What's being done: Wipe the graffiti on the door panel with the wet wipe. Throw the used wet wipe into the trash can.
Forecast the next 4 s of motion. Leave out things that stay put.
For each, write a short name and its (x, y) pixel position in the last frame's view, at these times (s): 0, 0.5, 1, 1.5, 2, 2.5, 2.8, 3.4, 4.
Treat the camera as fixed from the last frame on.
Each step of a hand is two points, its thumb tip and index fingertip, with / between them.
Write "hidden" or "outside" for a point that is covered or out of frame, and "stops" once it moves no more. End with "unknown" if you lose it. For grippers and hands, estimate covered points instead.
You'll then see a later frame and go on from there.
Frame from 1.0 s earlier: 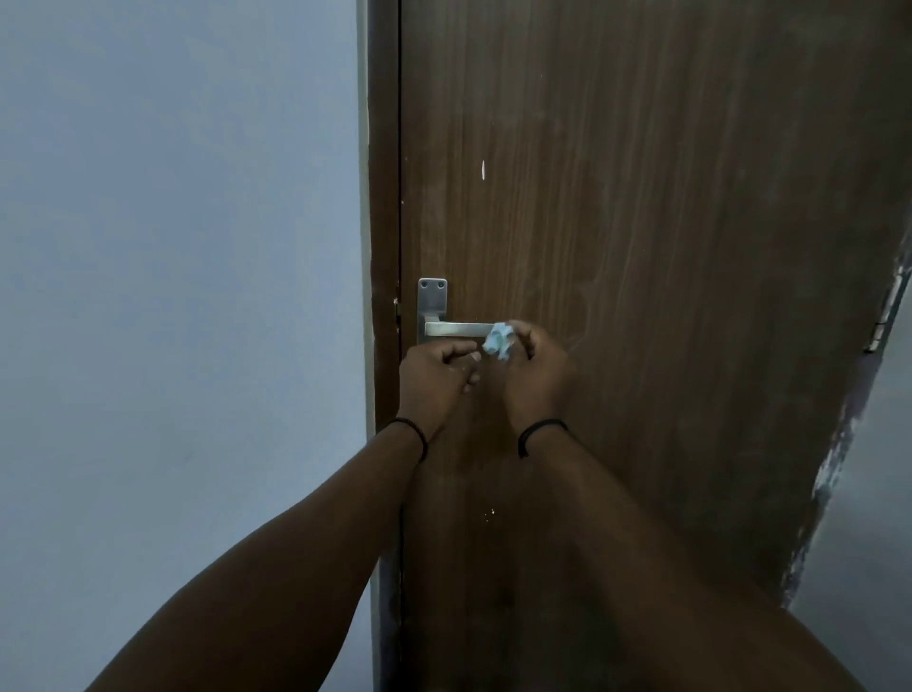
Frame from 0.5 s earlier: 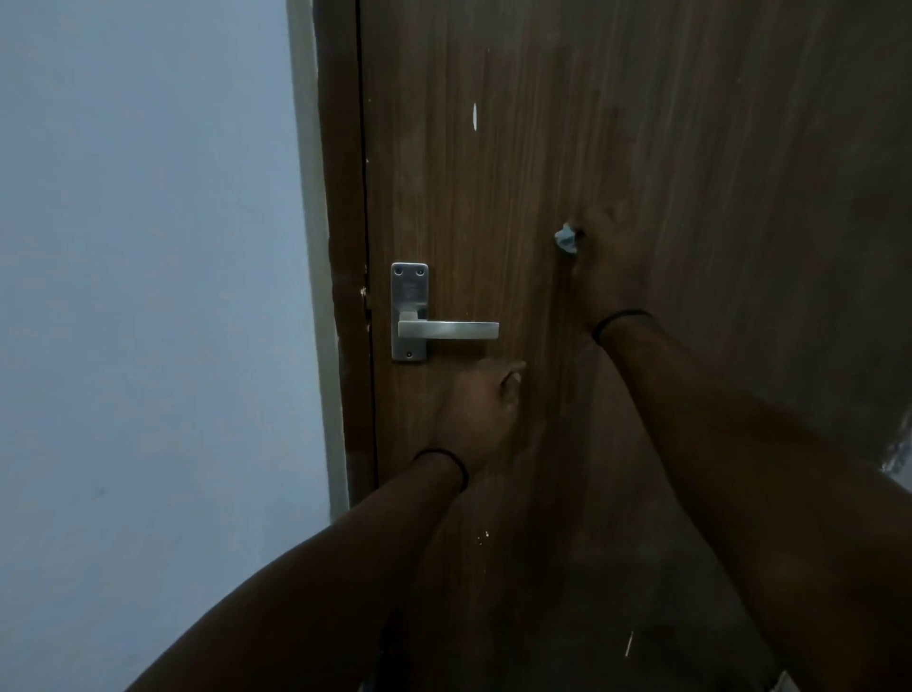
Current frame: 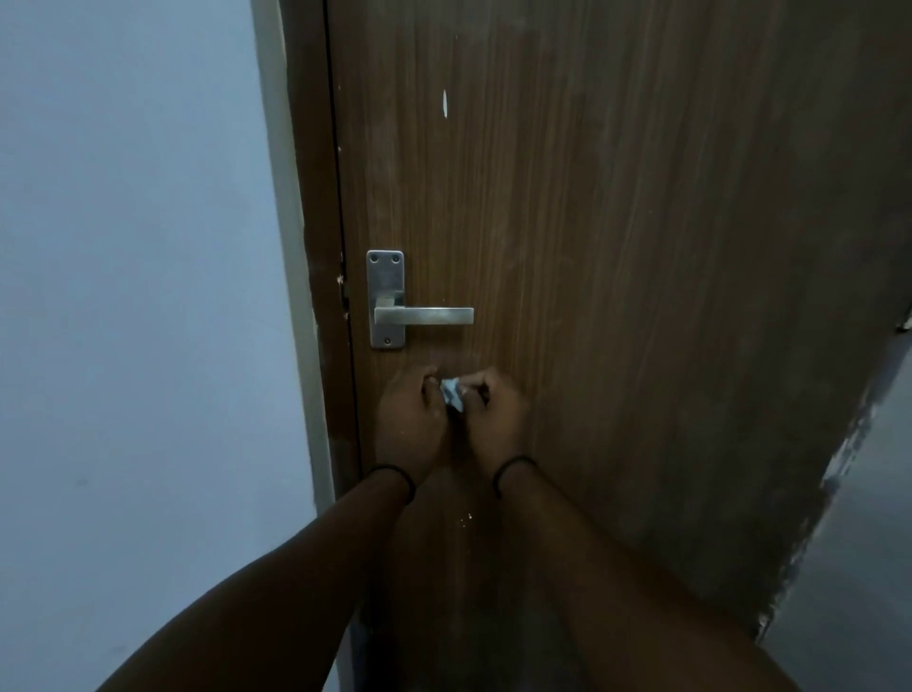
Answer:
crumpled light blue wet wipe: (452, 392) (443, 375) (446, 348) (511, 430) (564, 421) (754, 410) outside outside hidden
left hand: (429, 378)/(437, 370) (420, 365)/(422, 350) (426, 347)/(436, 346) (497, 422)/(501, 437) (551, 416)/(560, 419) (739, 404)/(746, 401) (906, 449)/(902, 461) outside outside
right hand: (464, 387)/(455, 389) (441, 371)/(441, 361) (446, 350)/(444, 340) (514, 431)/(511, 418) (581, 415)/(570, 414) (751, 421)/(761, 392) (911, 506)/outside outside outside

